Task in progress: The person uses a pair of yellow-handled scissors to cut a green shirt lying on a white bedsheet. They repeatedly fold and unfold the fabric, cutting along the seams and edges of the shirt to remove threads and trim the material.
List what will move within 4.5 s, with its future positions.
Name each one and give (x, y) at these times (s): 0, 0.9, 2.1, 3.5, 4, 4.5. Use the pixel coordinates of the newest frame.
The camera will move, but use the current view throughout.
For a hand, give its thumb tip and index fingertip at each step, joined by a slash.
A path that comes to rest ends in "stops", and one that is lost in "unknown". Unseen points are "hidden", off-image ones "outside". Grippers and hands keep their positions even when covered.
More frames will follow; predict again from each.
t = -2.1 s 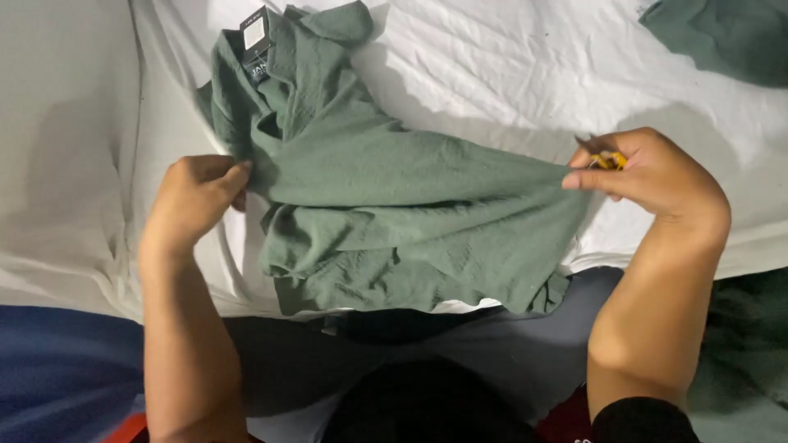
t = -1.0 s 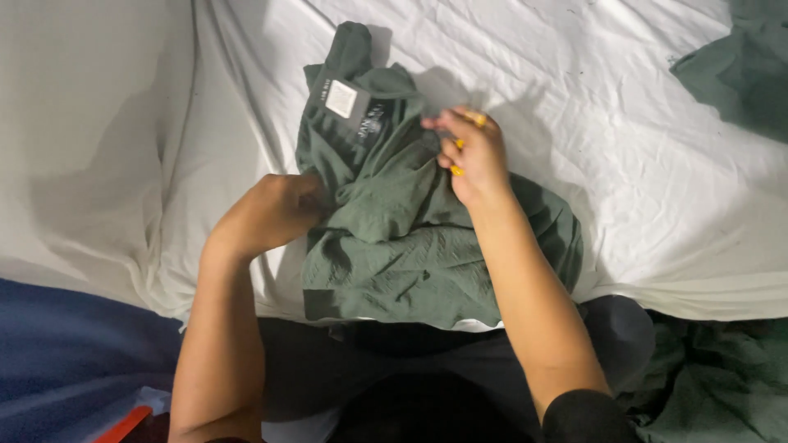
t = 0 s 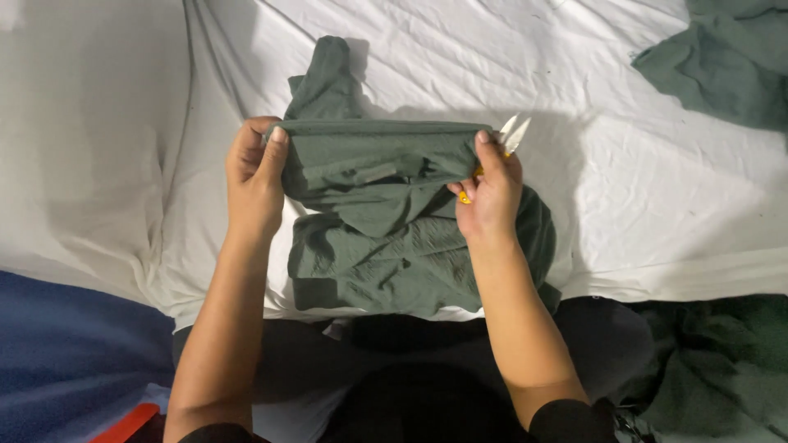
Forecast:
green shirt with hang tag: (394, 203) (424, 143) (391, 165) (391, 177) (395, 174) (395, 183)
yellow-handled scissors: (502, 145) outside (480, 272) (549, 239) (531, 174) (577, 194)
left hand: (276, 130)/(282, 130) outside (349, 240)/(336, 221) (300, 229)/(302, 235) (327, 196)/(299, 165) (273, 200)/(276, 203)
right hand: (480, 131)/(480, 151) outside (457, 266)/(458, 258) (514, 231)/(512, 233) (483, 197)/(515, 160) (539, 194)/(540, 190)

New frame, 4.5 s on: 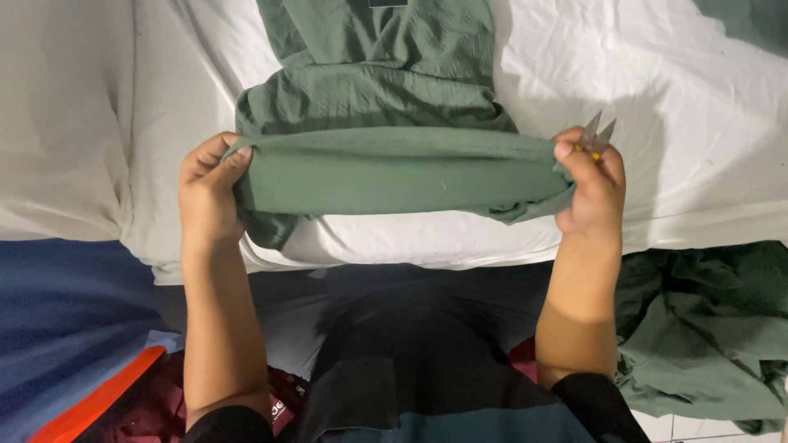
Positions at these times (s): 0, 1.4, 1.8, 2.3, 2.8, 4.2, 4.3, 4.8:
green shirt with hang tag: (388, 129) (401, 80) (394, 93) (391, 94) (396, 111) (386, 62) (382, 68) (384, 104)
yellow-handled scissors: (593, 145) (674, 19) (586, 79) (477, 139) (466, 164) (458, 129) (468, 141) (480, 159)
left hand: (249, 149)/(252, 153) outside/(133, 32) (270, 80)/(229, 44) (289, 82)/(284, 74) (362, 234)/(352, 212) (352, 149)/(349, 125) (340, 158)/(341, 151) (350, 183)/(353, 165)
right hand: (550, 144)/(552, 139) outside/(653, 29) (565, 57)/(581, 68) (458, 156)/(468, 101) (454, 164)/(447, 144) (439, 128)/(440, 93) (461, 129)/(455, 125) (445, 153)/(457, 139)

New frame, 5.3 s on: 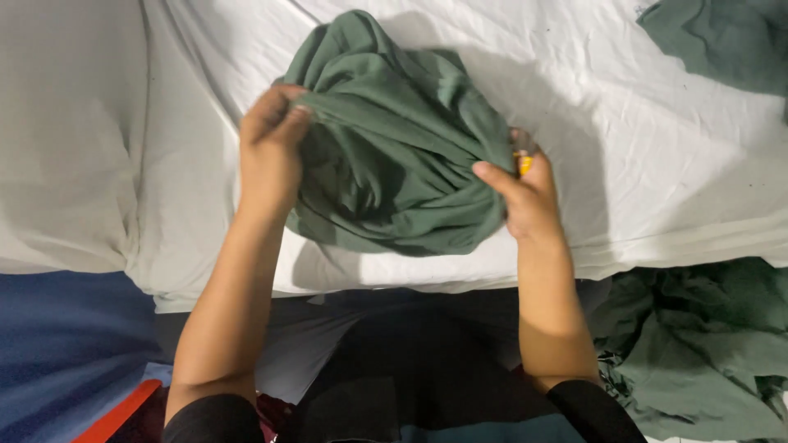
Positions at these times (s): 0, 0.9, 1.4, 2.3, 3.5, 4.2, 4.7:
green shirt with hang tag: (392, 148) (392, 161) (376, 167) (366, 193) (366, 221) (375, 213) (373, 208)
yellow-handled scissors: (523, 156) (446, 254) (476, 203) (516, 175) (470, 212) (526, 194) (510, 183)
left hand: (302, 111)/(312, 98) (256, 72)/(248, 101) (318, 158)/(223, 115) (281, 183)/(271, 155) (374, 237)/(376, 229) (328, 221)/(330, 203) (263, 217)/(250, 207)
right hand: (471, 162)/(494, 130) (438, 249)/(433, 248) (429, 201)/(455, 173) (483, 153)/(487, 146) (434, 216)/(434, 192) (505, 192)/(487, 181) (477, 175)/(484, 160)

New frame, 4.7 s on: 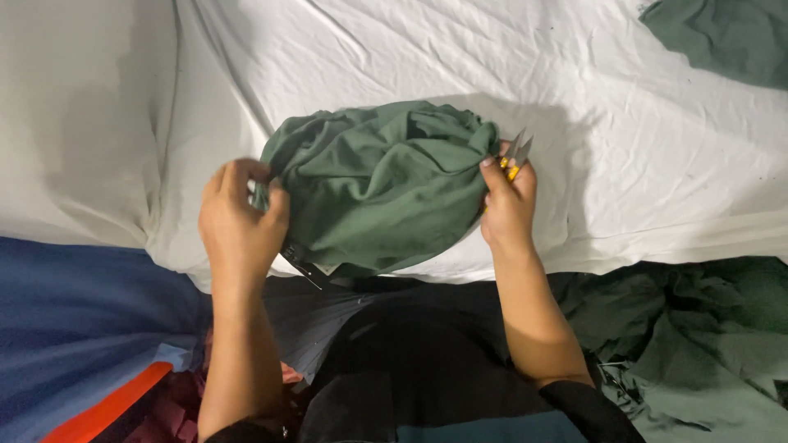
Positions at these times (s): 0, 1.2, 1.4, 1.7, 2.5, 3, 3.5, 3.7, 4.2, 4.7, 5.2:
green shirt with hang tag: (379, 182) (390, 192) (392, 180) (400, 186) (389, 185) (398, 157) (401, 158) (384, 171) (408, 157) (391, 141) (408, 145)
yellow-handled scissors: (513, 162) (502, 154) (498, 145) (508, 154) (486, 138) (488, 113) outside (451, 129) (522, 68) (418, 167) (493, 103)
left hand: (276, 187)/(264, 176) (309, 131)/(312, 136) (416, 200)/(401, 200) (404, 185)/(404, 172) (332, 109)/(366, 120) (375, 37)/(360, 90) (297, 91)/(292, 63) (316, 144)/(290, 162) (369, 156)/(350, 109) (319, 60)/(323, 78) (364, 168)/(359, 142)
right hand: (481, 155)/(488, 141) (475, 149)/(472, 167) (473, 144)/(465, 159) (467, 161)/(472, 157) (458, 148)/(459, 140) (428, 138)/(457, 63) outside (407, 142)/(421, 113) (498, 78)/(503, 86) (397, 166)/(406, 139) (466, 93)/(464, 101)

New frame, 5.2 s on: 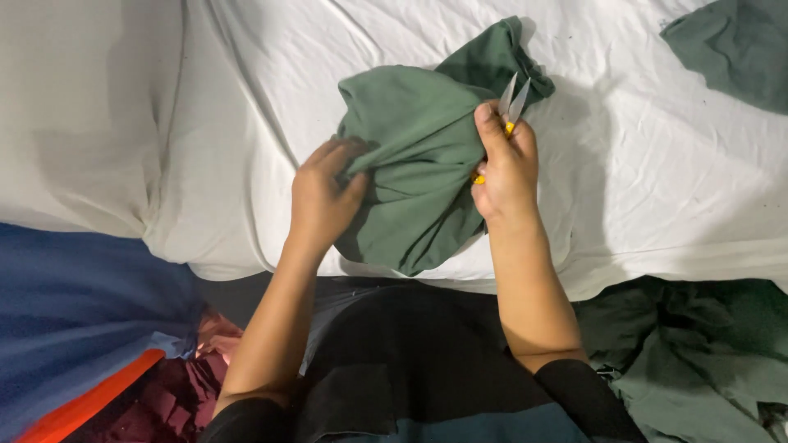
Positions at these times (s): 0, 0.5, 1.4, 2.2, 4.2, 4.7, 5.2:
green shirt with hang tag: (419, 154) (411, 159) (414, 155) (420, 151) (385, 143) (414, 98) (401, 93)
yellow-handled scissors: (508, 118) (485, 131) (465, 131) (484, 128) (530, 103) (541, 125) (530, 186)
left hand: (371, 174)/(368, 148) (335, 137)/(344, 120) (361, 76)/(360, 93) (343, 101)/(342, 98) (205, 35)/(199, 36) (340, 203)/(331, 131) (261, 141)/(255, 135)
right hand: (483, 106)/(478, 113) (462, 119)/(476, 141) (432, 144)/(439, 133) (459, 136)/(469, 137) (497, 103)/(511, 101) (507, 126)/(514, 125) (510, 178)/(515, 170)

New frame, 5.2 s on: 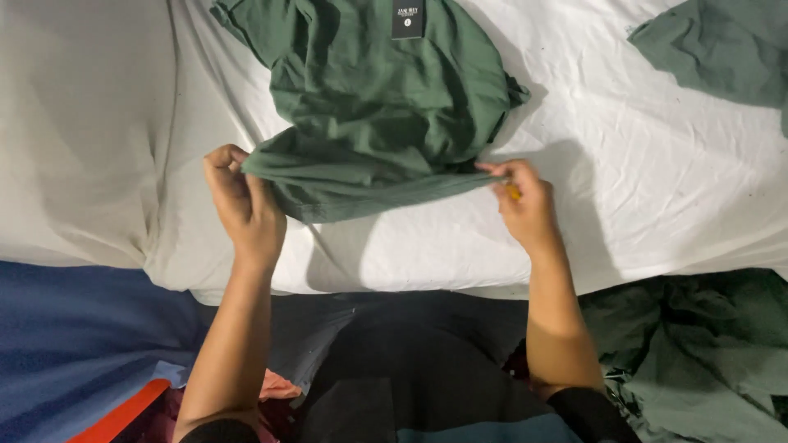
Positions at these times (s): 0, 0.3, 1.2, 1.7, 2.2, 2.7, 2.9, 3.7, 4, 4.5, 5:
green shirt with hang tag: (376, 111) (396, 133) (361, 77) (359, 73) (352, 81) (352, 81) (352, 81) (345, 82) (352, 67) (383, 51) (381, 114)
yellow-handled scissors: (511, 190) (609, 159) (488, 65) (465, 52) (515, 72) (406, 209) (392, 227) (482, 66) (527, 51) (694, 69) (531, 178)
left hand: (246, 165)/(240, 159) (285, 233)/(278, 196) (248, 111)/(228, 91) (267, 129)/(255, 94) (375, 192)/(373, 191) (337, 249)/(345, 235) (303, 161)/(297, 137) (250, 119)/(221, 102) (205, 103)/(205, 99) (98, 72)/(85, 76) (272, 189)/(247, 145)
right hand: (491, 184)/(495, 176) (570, 154)/(584, 145) (455, 65)/(477, 74) (449, 55)/(463, 60) (484, 76)/(484, 80) (397, 223)/(397, 207) (391, 235)/(395, 234) (453, 72)/(483, 60) (514, 51)/(518, 46) (683, 41)/(687, 36) (497, 171)/(530, 140)

